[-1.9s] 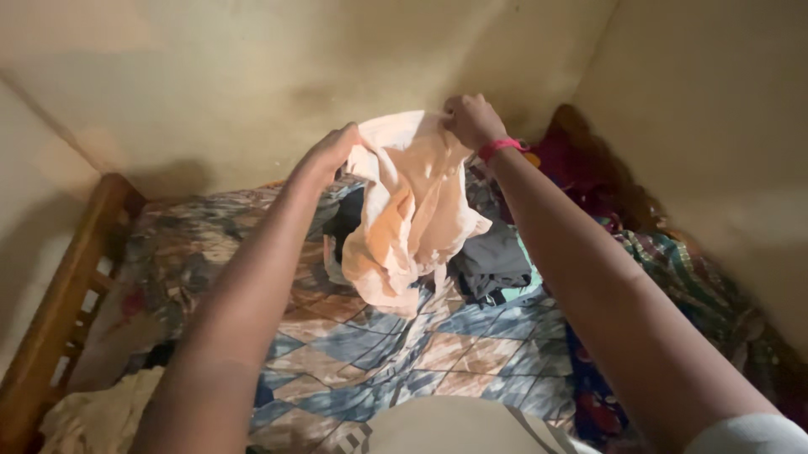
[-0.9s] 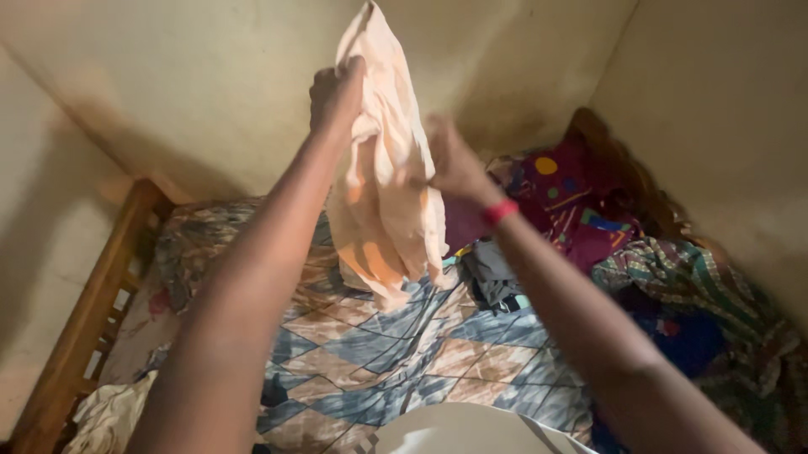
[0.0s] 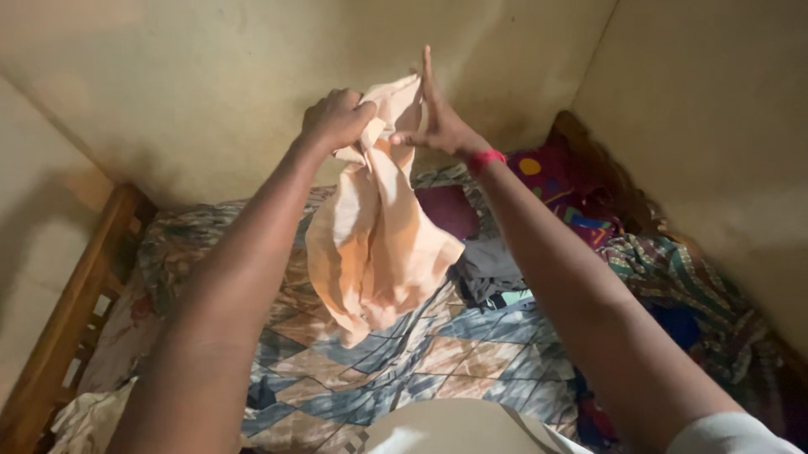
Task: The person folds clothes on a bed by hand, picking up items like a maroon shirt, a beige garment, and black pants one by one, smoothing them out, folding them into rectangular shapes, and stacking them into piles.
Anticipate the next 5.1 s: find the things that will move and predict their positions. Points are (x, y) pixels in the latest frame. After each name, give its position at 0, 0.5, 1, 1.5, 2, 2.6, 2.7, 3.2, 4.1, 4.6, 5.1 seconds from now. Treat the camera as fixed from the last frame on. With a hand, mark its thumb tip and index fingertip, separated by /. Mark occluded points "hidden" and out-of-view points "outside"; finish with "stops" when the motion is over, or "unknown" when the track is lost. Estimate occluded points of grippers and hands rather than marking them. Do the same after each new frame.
peach shirt: (379, 221) (394, 251) (411, 243) (398, 198) (373, 189) (363, 189) (383, 192) (382, 191) (354, 185) (391, 225) (409, 223)
left hand: (370, 107)/(359, 113) (375, 173)/(368, 164) (388, 169)/(377, 158) (366, 115)/(360, 114) (311, 93)/(302, 89) (286, 89)/(269, 81) (284, 95)/(259, 88) (300, 83)/(284, 78) (321, 77)/(296, 57) (393, 165)/(383, 126) (393, 152)/(369, 110)
right hand: (395, 138)/(435, 50) (401, 170)/(397, 160) (410, 152)/(409, 146) (438, 137)/(458, 122) (447, 207)/(453, 194) (448, 186)/(450, 174) (493, 163)/(496, 155) (532, 206)/(529, 196) (418, 247)/(422, 201) (379, 133)/(380, 109) (391, 122)/(391, 100)

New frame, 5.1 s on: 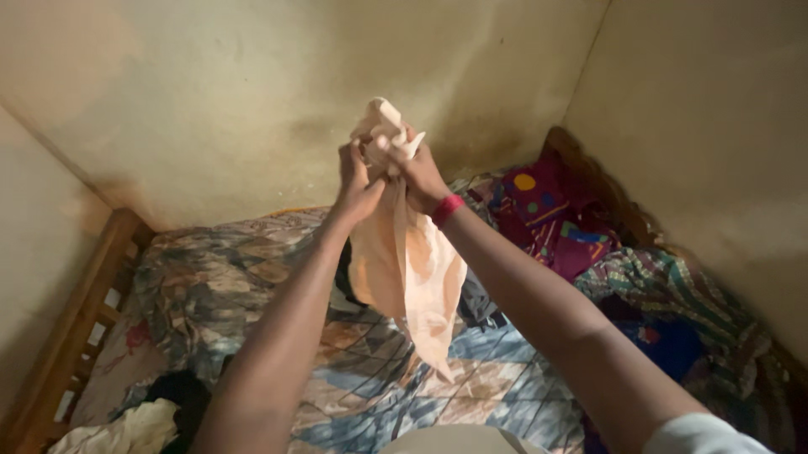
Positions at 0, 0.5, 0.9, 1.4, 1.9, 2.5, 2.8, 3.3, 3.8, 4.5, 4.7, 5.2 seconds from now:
peach shirt: (405, 242) (403, 240) (416, 218) (436, 206) (428, 190) (462, 180) (477, 170) (471, 176) (466, 198) (494, 175) (478, 180) (421, 223)
left hand: (387, 173)/(363, 134) (378, 173)/(367, 128) (405, 195)/(381, 156) (388, 214)/(374, 200) (326, 180)/(316, 170) (367, 240)/(358, 232) (459, 239)/(435, 225) (417, 198)/(397, 184) (386, 206)/(399, 205) (438, 215)/(439, 199) (449, 157)/(448, 145) (412, 119)/(398, 126)
right hand: (385, 144)/(383, 123) (394, 158)/(397, 107) (409, 119)/(414, 60) (446, 92)/(443, 44) (462, 73)/(466, 18) (492, 37)/(495, 8) (467, 34)/(469, 9) (505, 41)/(504, 20) (522, 40)/(524, 20) (522, 39)/(519, 11) (493, 52)/(490, 8) (423, 97)/(446, 50)

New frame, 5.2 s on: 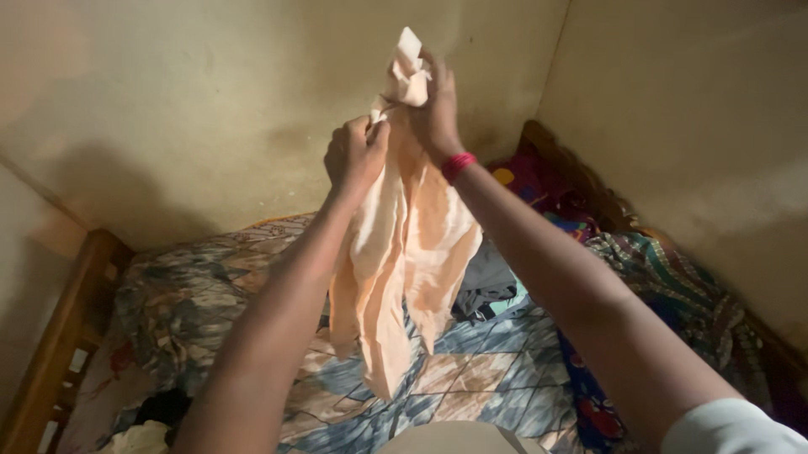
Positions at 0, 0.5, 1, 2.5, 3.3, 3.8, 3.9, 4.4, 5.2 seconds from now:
peach shirt: (404, 221) (388, 220) (377, 235) (365, 229) (400, 212) (384, 219) (374, 199) (412, 184) (416, 207)
left hand: (389, 119)/(375, 126) (359, 108)/(365, 114) (350, 141)/(360, 145) (335, 133)/(340, 133) (351, 138)/(339, 139) (402, 168)/(345, 124) (399, 171)/(347, 119) (355, 114)/(338, 116) (383, 134)/(378, 148)
right hand: (399, 96)/(419, 49) (393, 129)/(384, 83) (404, 146)/(394, 134) (371, 183)/(368, 181) (403, 123)/(393, 129) (382, 111)/(382, 122) (394, 99)/(383, 106) (439, 53)/(412, 52) (429, 78)/(417, 95)

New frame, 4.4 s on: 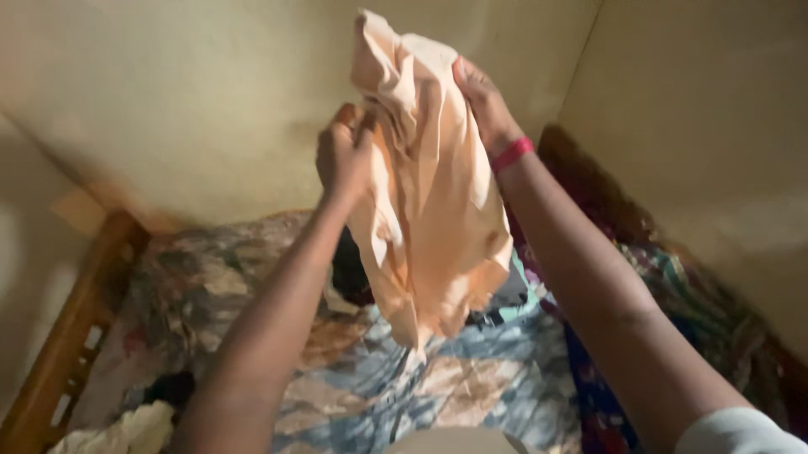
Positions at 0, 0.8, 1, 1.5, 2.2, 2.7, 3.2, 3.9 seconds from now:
peach shirt: (427, 189) (429, 213) (399, 215) (384, 240) (428, 194) (432, 191) (456, 204) (459, 196)
left hand: (373, 117)/(357, 119) (400, 139)/(394, 152) (382, 114)/(384, 133) (377, 153)/(376, 153) (393, 207)/(377, 194) (371, 169)/(369, 185) (406, 218)/(404, 205) (409, 247)/(394, 254)
right hand: (460, 60)/(432, 57) (448, 84)/(435, 101) (452, 105)/(444, 92) (417, 141)/(404, 117) (434, 123)/(426, 85) (446, 105)/(439, 66) (449, 96)/(440, 67) (471, 92)/(465, 66)

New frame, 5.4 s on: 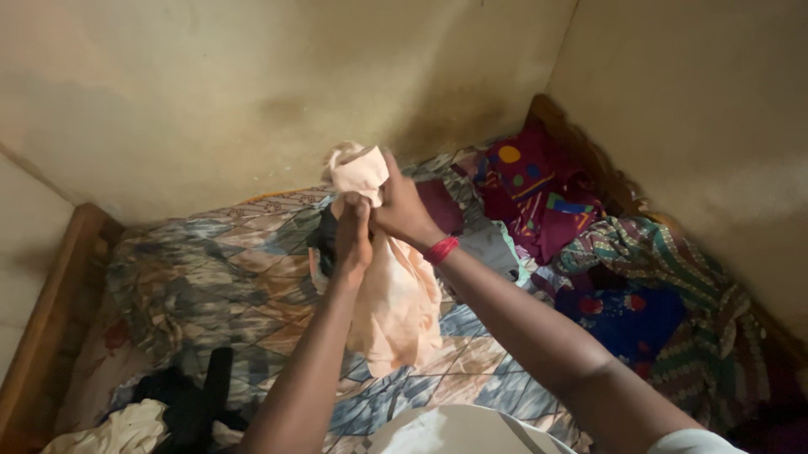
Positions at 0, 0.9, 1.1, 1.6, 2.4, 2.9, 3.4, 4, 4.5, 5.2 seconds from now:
peach shirt: (389, 265) (385, 240) (382, 246) (384, 261) (408, 284) (370, 242) (400, 228) (394, 218) (421, 221) (416, 250)
left hand: (361, 203)/(366, 190) (325, 190)/(337, 171) (323, 181)/(338, 162) (328, 161)/(333, 162) (385, 229)/(370, 189) (299, 183)/(298, 170) (382, 216)/(390, 207) (345, 187)/(354, 182) (435, 235)/(390, 163) (455, 263)/(418, 220)
right hand: (353, 200)/(370, 153) (418, 215)/(401, 179) (423, 233)/(388, 221) (403, 231)/(387, 205) (388, 205)/(383, 182) (427, 192)/(429, 182) (407, 228)/(377, 219) (456, 205)/(403, 188) (438, 215)/(404, 190) (448, 252)/(406, 227)

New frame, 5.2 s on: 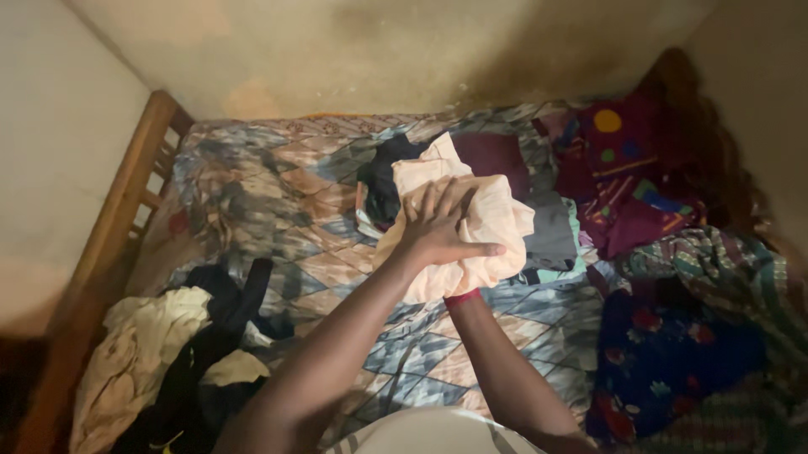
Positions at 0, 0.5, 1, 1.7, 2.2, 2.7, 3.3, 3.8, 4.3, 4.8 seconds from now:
peach shirt: (454, 224) (451, 234) (416, 170) (395, 172) (394, 176) (393, 174) (388, 176) (397, 170) (373, 162) (353, 169)
stack of folded dark clothes: (385, 183) (385, 183) (385, 183) (385, 183) (385, 183) (385, 183) (385, 183) (385, 183) (382, 165) (369, 169)
left hand: (495, 256)/(466, 189) (478, 241)/(451, 206) (441, 184)/(425, 144) (405, 170)/(405, 151) (407, 167)/(404, 153) (394, 175)/(391, 160) (392, 176)/(388, 156) (411, 169)/(402, 147) (373, 152)/(356, 138) (349, 153)/(341, 141)
right hand: (491, 238)/(453, 192) (479, 232)/(451, 202) (436, 179)/(412, 162) (399, 166)/(408, 149) (400, 178)/(410, 160) (383, 181)/(395, 158) (404, 181)/(409, 163) (445, 220)/(423, 220) (419, 194)/(409, 193) (405, 195)/(395, 195)

